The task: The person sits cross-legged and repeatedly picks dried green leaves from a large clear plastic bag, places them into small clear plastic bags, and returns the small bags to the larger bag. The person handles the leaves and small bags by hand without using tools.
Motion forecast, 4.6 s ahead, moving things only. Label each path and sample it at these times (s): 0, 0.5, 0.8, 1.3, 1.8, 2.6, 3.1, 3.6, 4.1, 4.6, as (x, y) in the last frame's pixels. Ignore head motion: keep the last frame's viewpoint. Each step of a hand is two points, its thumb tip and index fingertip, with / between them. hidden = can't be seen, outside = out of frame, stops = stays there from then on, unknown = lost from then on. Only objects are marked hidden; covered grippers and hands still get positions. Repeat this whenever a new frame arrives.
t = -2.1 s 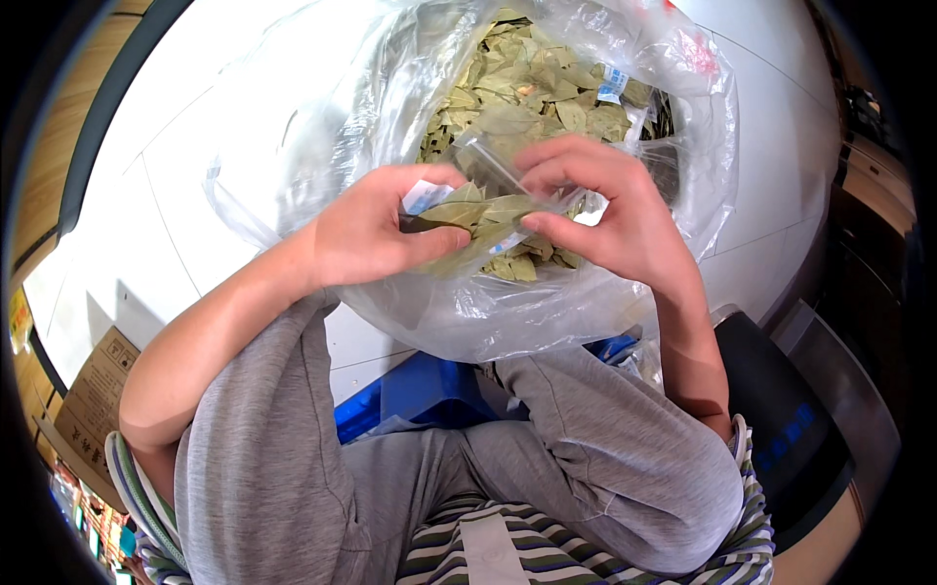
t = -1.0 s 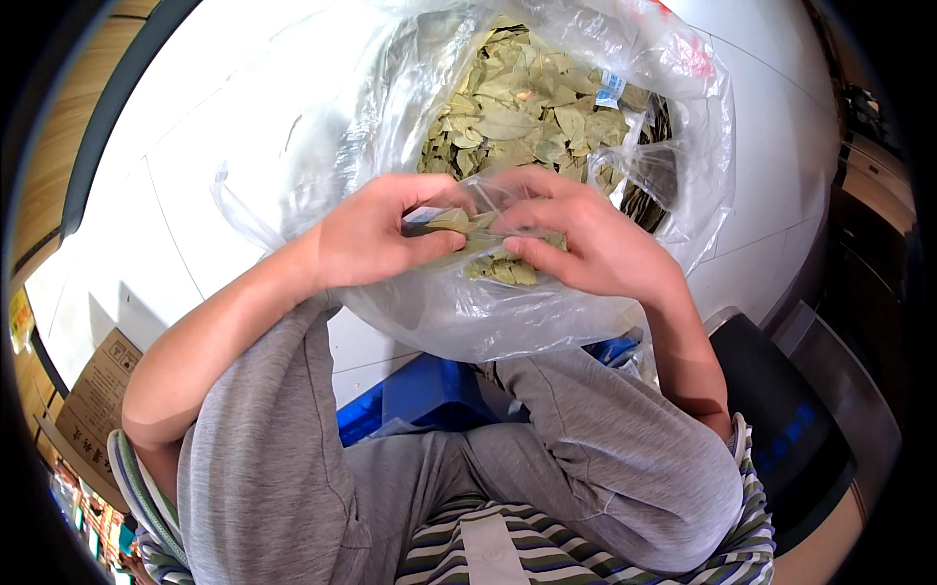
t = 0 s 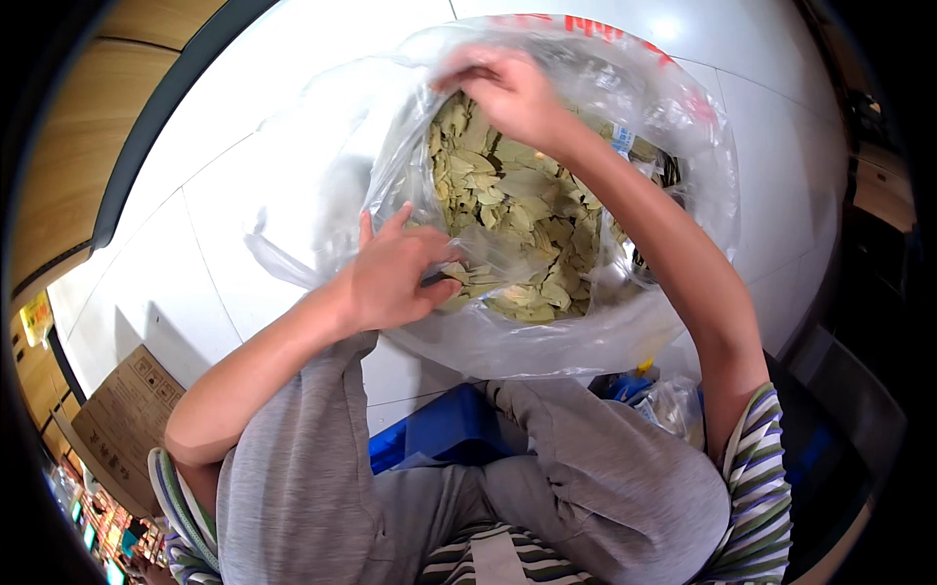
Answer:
small clear zip bag of bay leaves: (480, 266) (482, 263) (491, 266) (493, 273) (500, 273) (510, 294) stops
left hand: (448, 294)/(451, 270) (450, 285)/(446, 268) (461, 286)/(457, 276) (458, 289)/(464, 268) (461, 292)/(471, 266) (479, 306)/(480, 291) stops
right hand: (477, 99)/(429, 65) (492, 142)/(457, 128) (502, 113)/(494, 89) (554, 132)/(553, 141) (555, 148)/(559, 157) (521, 179)/(530, 176) (558, 156)/(563, 141) (549, 164)/(559, 165) (531, 176)/(530, 151) (555, 163)/(559, 135)

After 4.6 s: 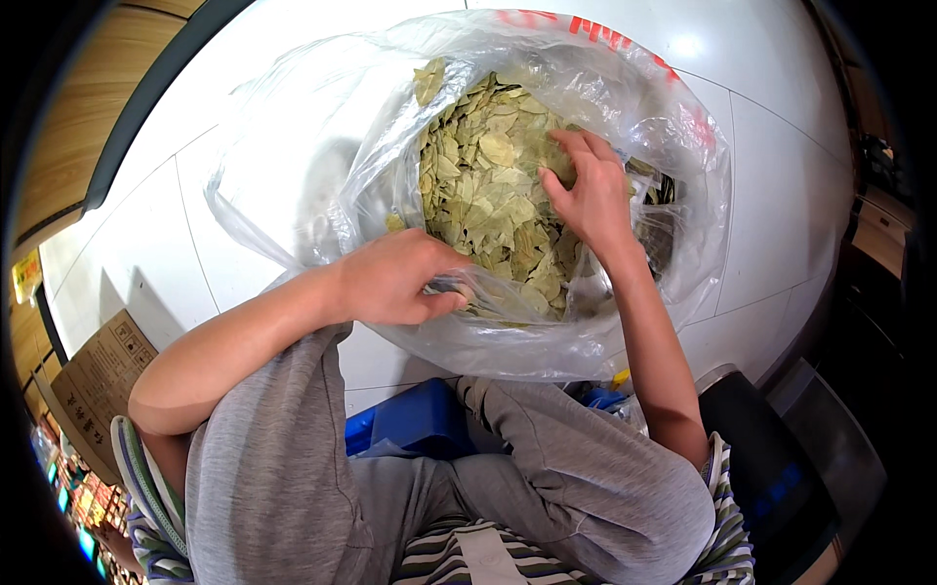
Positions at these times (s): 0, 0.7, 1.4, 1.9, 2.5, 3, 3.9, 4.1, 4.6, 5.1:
small clear zip bag of bay leaves: (489, 295) (485, 298) (487, 298) (483, 268) (490, 271) (484, 272) (474, 260) (474, 261) (483, 268) (483, 270)
dried bay leaf: hidden hidden (548, 158) (559, 174) (580, 196) (536, 244) (498, 268) hidden hidden hidden
left hand: (460, 303)/(462, 286) (456, 305)/(461, 288) (459, 307)/(466, 289) (460, 271)/(463, 255) (465, 272)/(474, 253) (475, 273)/(477, 258) (462, 225)/(470, 245) (466, 224)/(465, 247) (462, 257)/(472, 254) (464, 257)/(473, 256)
right hand: (551, 167)/(558, 139) (555, 162)/(558, 161) (572, 163)/(579, 159) (593, 174)/(585, 166) (617, 189)/(608, 177) (578, 216)/(573, 209) (535, 256)/(528, 241) (530, 256)/(521, 248) (539, 163)/(540, 128) (533, 165)/(539, 143)

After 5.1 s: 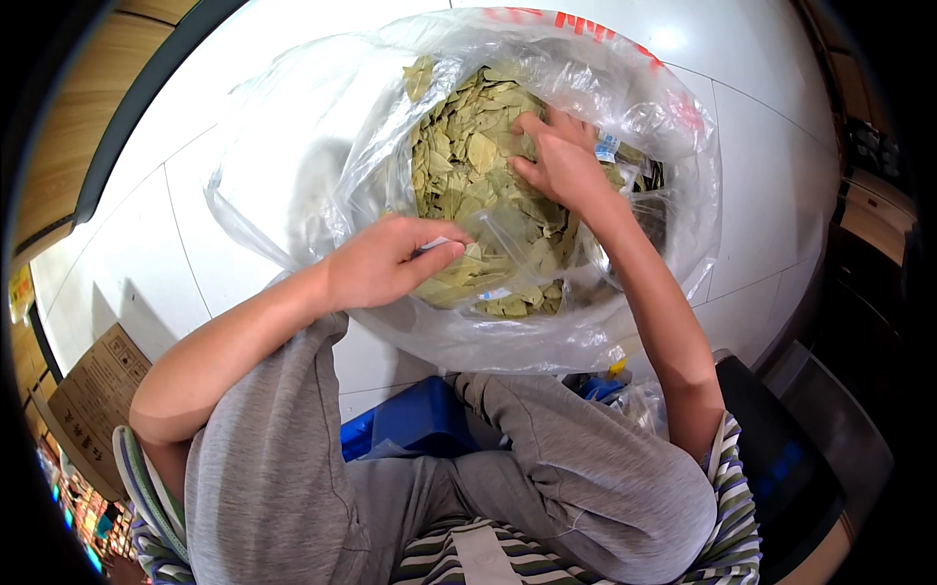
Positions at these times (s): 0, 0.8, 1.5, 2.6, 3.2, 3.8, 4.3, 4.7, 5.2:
small clear zip bag of bay leaves: (477, 263) (477, 262) (474, 265) (471, 256) (470, 251) (466, 241) (459, 247) (461, 246) (489, 232)
dried bay leaf: hidden hidden hidden (537, 164) (552, 186) (487, 231) (468, 246) hidden hidden
left hand: (457, 250)/(466, 250) (457, 248)/(466, 248) (455, 252)/(464, 252) (450, 243)/(456, 248) (448, 235)/(453, 243) (448, 219)/(462, 231) (447, 210)/(467, 227) (452, 206)/(470, 222) (460, 246)/(468, 229)
right hand: (521, 158)/(526, 136) (543, 150)/(530, 154) (547, 142)/(560, 119) (572, 156)/(563, 142) (577, 182)/(577, 147) (520, 213)/(522, 184) (499, 243)/(511, 231) (512, 245)/(509, 238) (544, 216)/(540, 208)

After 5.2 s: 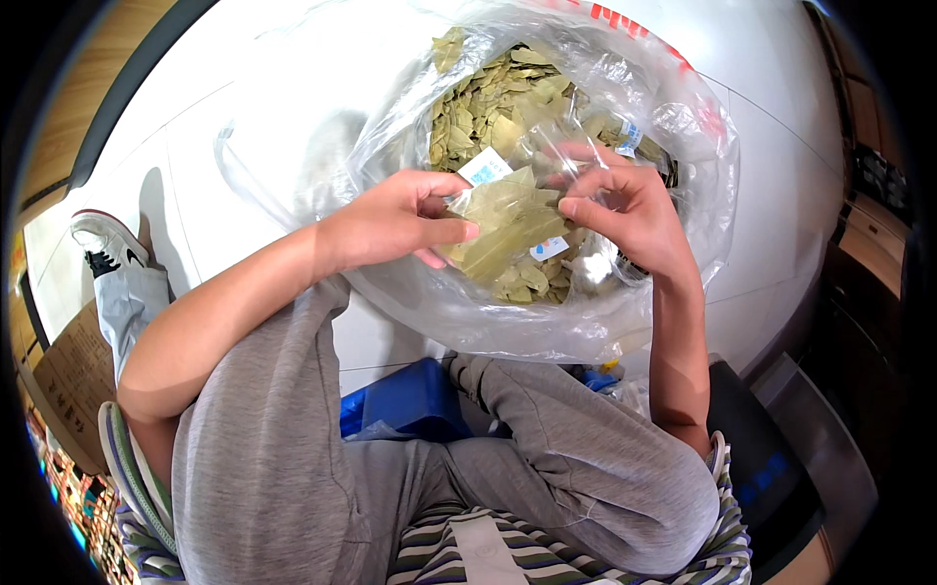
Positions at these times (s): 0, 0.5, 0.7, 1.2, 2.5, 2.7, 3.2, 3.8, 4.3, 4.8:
small clear zip bag of bay leaves: (508, 216) (493, 221) (487, 214) (485, 223) (493, 235) (492, 235) (489, 237) (483, 241) (492, 240) (494, 242)
left hand: (479, 227)/(485, 211) (457, 247)/(472, 229) (452, 243)/(462, 228) (450, 250)/(459, 236) (450, 264)/(454, 248) (452, 264)/(460, 245) (448, 265)/(459, 247) (444, 266)/(456, 244) (453, 266)/(465, 244) (452, 267)/(464, 245)
right hand: (565, 205)/(561, 197) (558, 212)/(548, 202) (575, 127)/(563, 128) (541, 89)/(560, 80) (554, 123)/(560, 110) (535, 136)/(543, 129) (558, 117)/(554, 105) (542, 78)/(551, 64) (534, 80)/(543, 53) (588, 75)/(562, 73)

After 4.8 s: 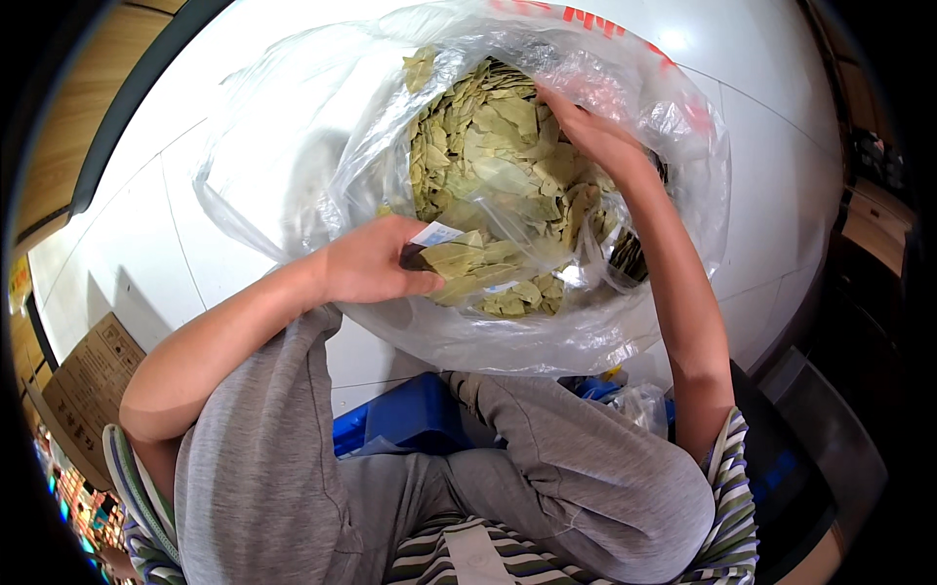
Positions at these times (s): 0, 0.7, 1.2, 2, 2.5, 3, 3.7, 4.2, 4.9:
small clear zip bag of bay leaves: (479, 256) (479, 246) (479, 252) (479, 256) (477, 285) (475, 282) (477, 279) (479, 281) (474, 289)
few dried bay leaves: hidden hidden hidden hidden hidden (505, 87) (559, 157) (549, 144) hidden
left hand: (438, 283)/(450, 261) (443, 278)/(451, 261) (442, 282)/(451, 264) (439, 286)/(450, 265) (434, 314)/(455, 291) (434, 310)/(457, 286) (436, 309)/(451, 289) (435, 309)/(452, 289) (432, 315)/(453, 293)
right hand: (568, 79)/(542, 79) (536, 108)/(550, 98) (548, 113)/(552, 114) (532, 119)/(542, 109) (523, 136)/(539, 113) (511, 109)/(516, 113) (551, 153)/(553, 134) (567, 143)/(553, 133) (543, 163)/(541, 129)

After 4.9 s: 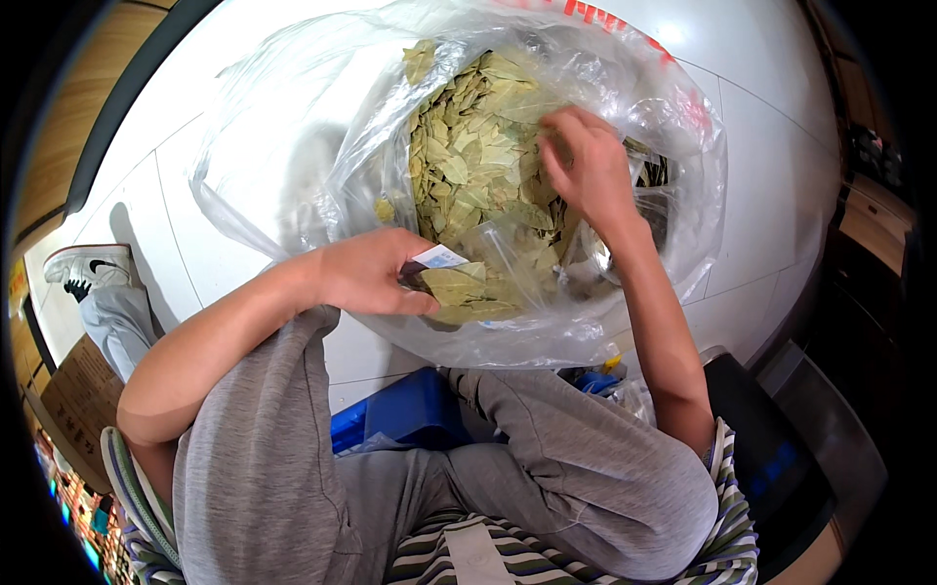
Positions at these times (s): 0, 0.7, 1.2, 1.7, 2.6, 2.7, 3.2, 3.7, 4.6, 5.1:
right hand: (543, 156)/(541, 122) (546, 144)/(542, 134) (480, 137)/(484, 105) (490, 148)/(483, 126) (509, 159)/(505, 120) (526, 143)/(521, 115) (505, 178)/(494, 126) (561, 112)/(582, 88) (571, 176)/(560, 128) (568, 155)/(567, 137)

